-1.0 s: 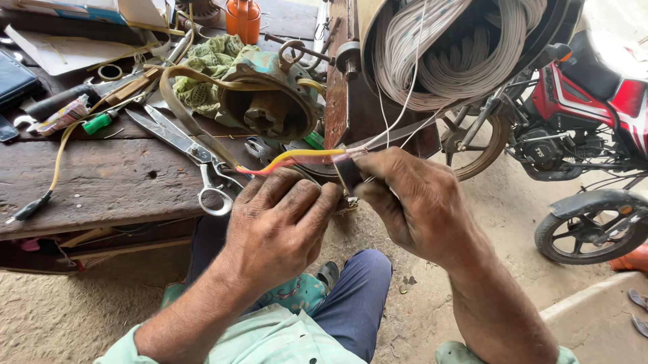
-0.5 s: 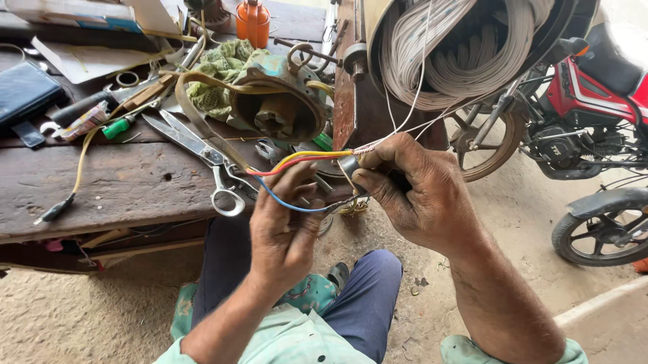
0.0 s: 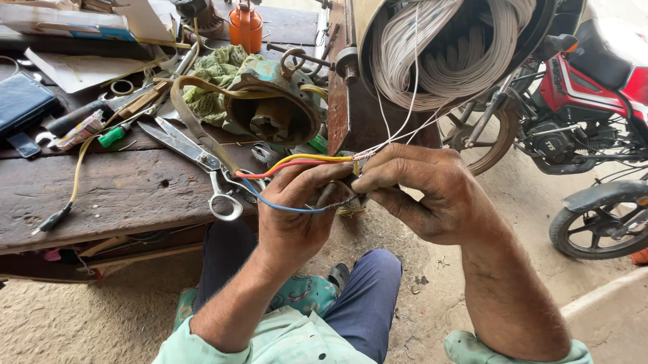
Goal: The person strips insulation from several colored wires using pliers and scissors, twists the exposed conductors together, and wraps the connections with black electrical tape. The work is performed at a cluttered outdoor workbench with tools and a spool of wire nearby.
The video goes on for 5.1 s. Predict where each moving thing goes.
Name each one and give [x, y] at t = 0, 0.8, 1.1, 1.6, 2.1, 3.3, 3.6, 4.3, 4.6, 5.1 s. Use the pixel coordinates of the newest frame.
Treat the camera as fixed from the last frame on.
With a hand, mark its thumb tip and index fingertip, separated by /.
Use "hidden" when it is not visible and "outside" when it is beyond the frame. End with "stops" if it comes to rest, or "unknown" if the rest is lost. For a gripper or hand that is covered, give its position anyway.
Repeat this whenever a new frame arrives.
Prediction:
black electrical tape roll: [342, 188] [366, 217] [370, 237] [340, 184] [337, 185] [347, 216] [349, 222] [353, 257] [328, 203] [345, 225]
cable with red, yellow and blue wires: [241, 175] [262, 196] [262, 195] [259, 181] [243, 181] [260, 201] [258, 195] [270, 201] [269, 193] [259, 194]
left hand: [345, 187]/[345, 165] [354, 212]/[356, 193] [365, 236]/[362, 209] [346, 216]/[345, 204] [329, 197]/[316, 174] [339, 213]/[358, 183] [341, 218]/[345, 193] [354, 259]/[361, 238] [335, 217]/[353, 221] [337, 222]/[345, 198]
right hand: [369, 193]/[363, 177] [372, 192]/[368, 183] [376, 192]/[367, 188] [363, 198]/[368, 176] [364, 199]/[362, 187] [352, 198]/[359, 182] [365, 208]/[355, 194] [365, 211]/[360, 202] [352, 210]/[362, 192] [359, 214]/[355, 195]

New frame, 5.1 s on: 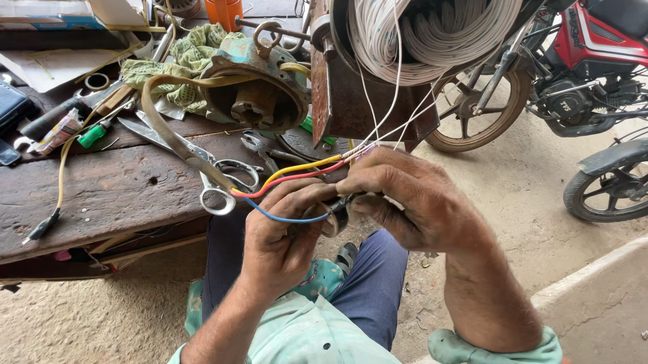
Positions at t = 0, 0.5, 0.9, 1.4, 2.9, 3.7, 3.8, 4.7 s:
black electrical tape roll: [335, 217] [349, 236] [359, 268] [306, 273] hidden hidden hidden hidden
cable with red, yellow and blue wires: [235, 192] [252, 207] [243, 192] [232, 186] [250, 182] [251, 161] [248, 164] [235, 188]
left hand: [327, 213]/[333, 188] [342, 228]/[342, 207] [377, 274]/[384, 256] [296, 275]/[310, 251] unknown
right hand: [346, 207]/[341, 186] [343, 210]/[340, 198] [347, 203]/[336, 189] [352, 203]/[364, 176] [342, 212]/[333, 199] [348, 194]/[347, 187] [339, 216]/[338, 207] [427, 231]/[427, 222]

